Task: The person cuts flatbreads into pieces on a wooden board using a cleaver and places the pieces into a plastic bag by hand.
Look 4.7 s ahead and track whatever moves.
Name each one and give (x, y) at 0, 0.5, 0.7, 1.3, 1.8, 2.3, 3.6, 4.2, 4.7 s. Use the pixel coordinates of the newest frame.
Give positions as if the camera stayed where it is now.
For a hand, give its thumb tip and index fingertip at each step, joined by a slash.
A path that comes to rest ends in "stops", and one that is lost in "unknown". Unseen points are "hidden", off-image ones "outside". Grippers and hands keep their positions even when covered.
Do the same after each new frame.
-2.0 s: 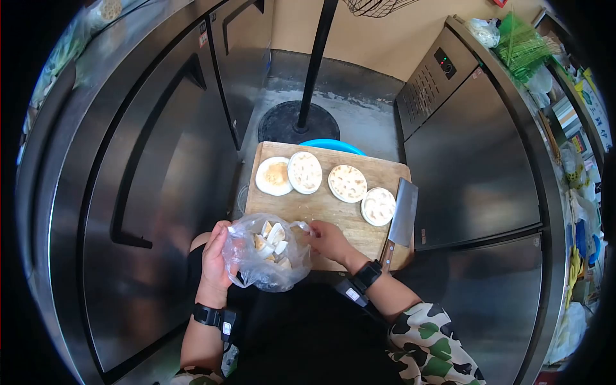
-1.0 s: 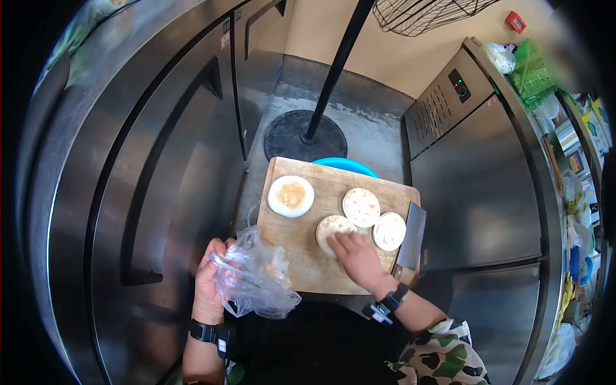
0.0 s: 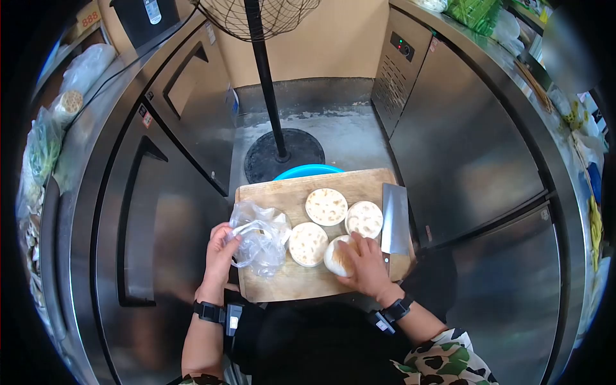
steel cleaver: (394, 223) (394, 223) (394, 223) (394, 223) (394, 223) (394, 223) (340, 259) (375, 257) (384, 249)
speckled flatbread: (308, 244) (308, 244) (309, 245) (313, 260) (307, 265) (306, 263) (322, 265) stops
golden-centred flatbread: (342, 255) (345, 263) (354, 262) (359, 261) (348, 264) (346, 212) stops
left hand: (239, 236)/(238, 235) (288, 280)/(286, 263) (311, 275)/(308, 258) (306, 276)/(302, 264) (308, 289)/(307, 279) (303, 281)/(297, 267) (323, 270)/(309, 253) (322, 270)/(310, 251) (350, 305)/(356, 294)
right hand: (341, 278)/(340, 244) (343, 284)/(346, 253) (358, 284)/(360, 256) (380, 275)/(390, 249) (357, 274)/(367, 252) (354, 218)/(353, 217) (369, 288)/(374, 286) (407, 283)/(411, 279) (426, 277)/(430, 272)

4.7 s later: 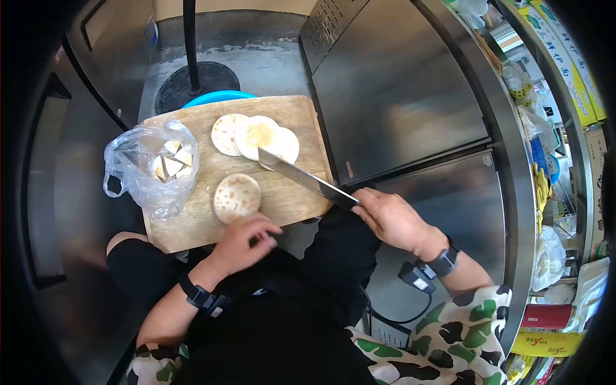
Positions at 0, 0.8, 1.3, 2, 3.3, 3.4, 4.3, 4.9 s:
steel cleaver: (303, 178) (251, 200) (246, 199) (246, 199) (236, 192) (234, 189) (226, 180) (237, 195)
speckled flatbread: (237, 198) (237, 198) (233, 199) (233, 197) (238, 191) (238, 192) (233, 187) (223, 207)
left hand: (269, 247)/(274, 233) (250, 289)/(253, 283) (228, 215)/(214, 192) (228, 205)/(215, 187) (231, 197)/(219, 186) (231, 196)/(220, 186) (225, 197)/(216, 184) (227, 220)/(214, 202)
right hand: (355, 211)/(360, 205) (297, 231)/(301, 227) (278, 233)/(283, 230) (278, 235)/(279, 227) (274, 224)/(272, 216) (275, 224)/(271, 214) (273, 211)/(268, 201) (270, 231)/(276, 224)

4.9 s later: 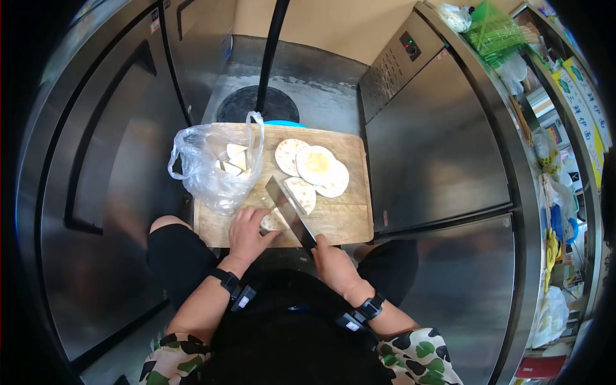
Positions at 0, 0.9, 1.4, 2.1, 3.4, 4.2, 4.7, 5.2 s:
steel cleaver: (290, 214) (273, 196) (283, 198) (276, 220) (359, 228) (349, 229) (331, 226) (310, 225)
speckled flatbread: (275, 220) (281, 210) (271, 226) (268, 227) (230, 132) (246, 156) hidden hidden
flatbread quarter: hidden hidden hidden (286, 205) (286, 205) (286, 205) (285, 211) (280, 218)
left hand: (274, 233)/(268, 214) (280, 225)/(274, 214) (272, 235)/(265, 222) (272, 234)/(266, 220) (239, 142)/(223, 123) (245, 170)/(243, 148) (282, 217)/(290, 200) (285, 228)/(277, 207)
right hand: (314, 251)/(320, 247) (295, 227)/(294, 216) (304, 239)/(310, 232) (298, 258)/(302, 251) (362, 260)/(363, 256) (354, 262)/(357, 258) (346, 263)/(350, 259) (331, 261)/(335, 252)

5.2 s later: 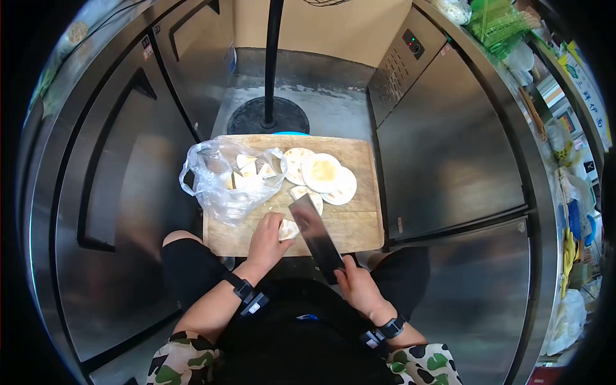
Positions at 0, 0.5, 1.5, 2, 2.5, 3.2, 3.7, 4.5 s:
steel cleaver: (316, 237) (301, 236) (325, 236) (368, 246) (362, 246) (314, 226) (305, 222) (298, 231)
flatbread half: (307, 197) (307, 197) (307, 197) (307, 197) (312, 201) (303, 222) (302, 219) (287, 236)
flatbread quarter: (288, 229) (285, 232) (293, 228) (242, 158) hidden hidden hidden hidden
left hand: (292, 239)/(283, 219) (288, 242)/(279, 226) (300, 236)/(292, 215) (249, 162)/(241, 149) (317, 215)/(309, 196) (300, 239)/(296, 216) (301, 237)/(295, 217) (290, 244)/(283, 231)
right hand: (337, 272)/(341, 263) (324, 272)/(329, 266) (344, 272)/(351, 265) (373, 280)/(376, 277) (369, 281)/(373, 278) (335, 261)/(342, 255) (332, 258)/(331, 250) (322, 269)/(328, 264)

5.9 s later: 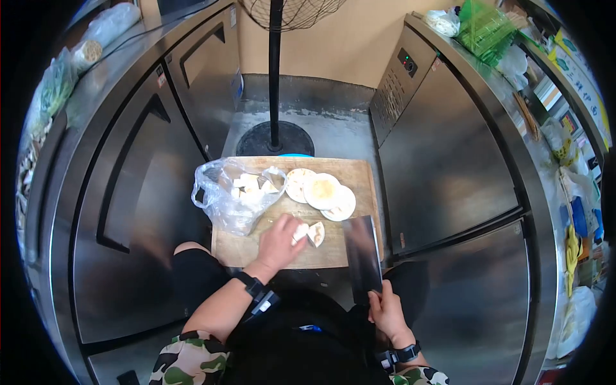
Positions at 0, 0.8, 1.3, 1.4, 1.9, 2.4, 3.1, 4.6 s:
steel cleaver: (363, 258) (339, 245) (313, 241) (312, 240) (302, 234) (347, 248) (375, 255) (308, 233)
golden-centred flatbread: (322, 191) (322, 191) (322, 191) (322, 191) (322, 191) (322, 191) (326, 190) (304, 233)
left hand: (302, 237)/(299, 223) (314, 251)/(311, 231) (303, 253)/(299, 237) (303, 251)/(300, 238) (304, 252)/(301, 241) (316, 249)/(312, 231) (313, 210)/(330, 194) (294, 229)/(287, 213)
right hand: (368, 293)/(375, 291) (354, 281)/(361, 275) (336, 272)/(341, 267) (336, 271)/(341, 267) (327, 264)/(326, 257) (362, 286)/(369, 280) (383, 291)/(385, 288) (325, 267)/(333, 262)

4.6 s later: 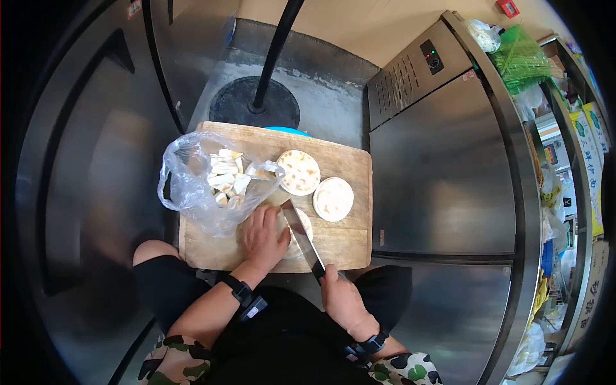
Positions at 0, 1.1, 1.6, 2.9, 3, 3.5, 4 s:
steel cleaver: (302, 239) (298, 234) (306, 238) (292, 218) (292, 220) (305, 227) (303, 230)
left hand: (285, 230)/(278, 210) (286, 230)/(280, 211) (285, 228)/(280, 210) (285, 235)/(284, 217) (282, 235)/(281, 217) (271, 280)/(264, 269) (255, 256)/(258, 255)
right hand: (320, 281)/(329, 275) (324, 282)/(322, 271) (331, 282)/(330, 271) (309, 261)/(314, 249) (307, 262)/(315, 253) (316, 265)/(325, 255) (314, 268)/(322, 259)

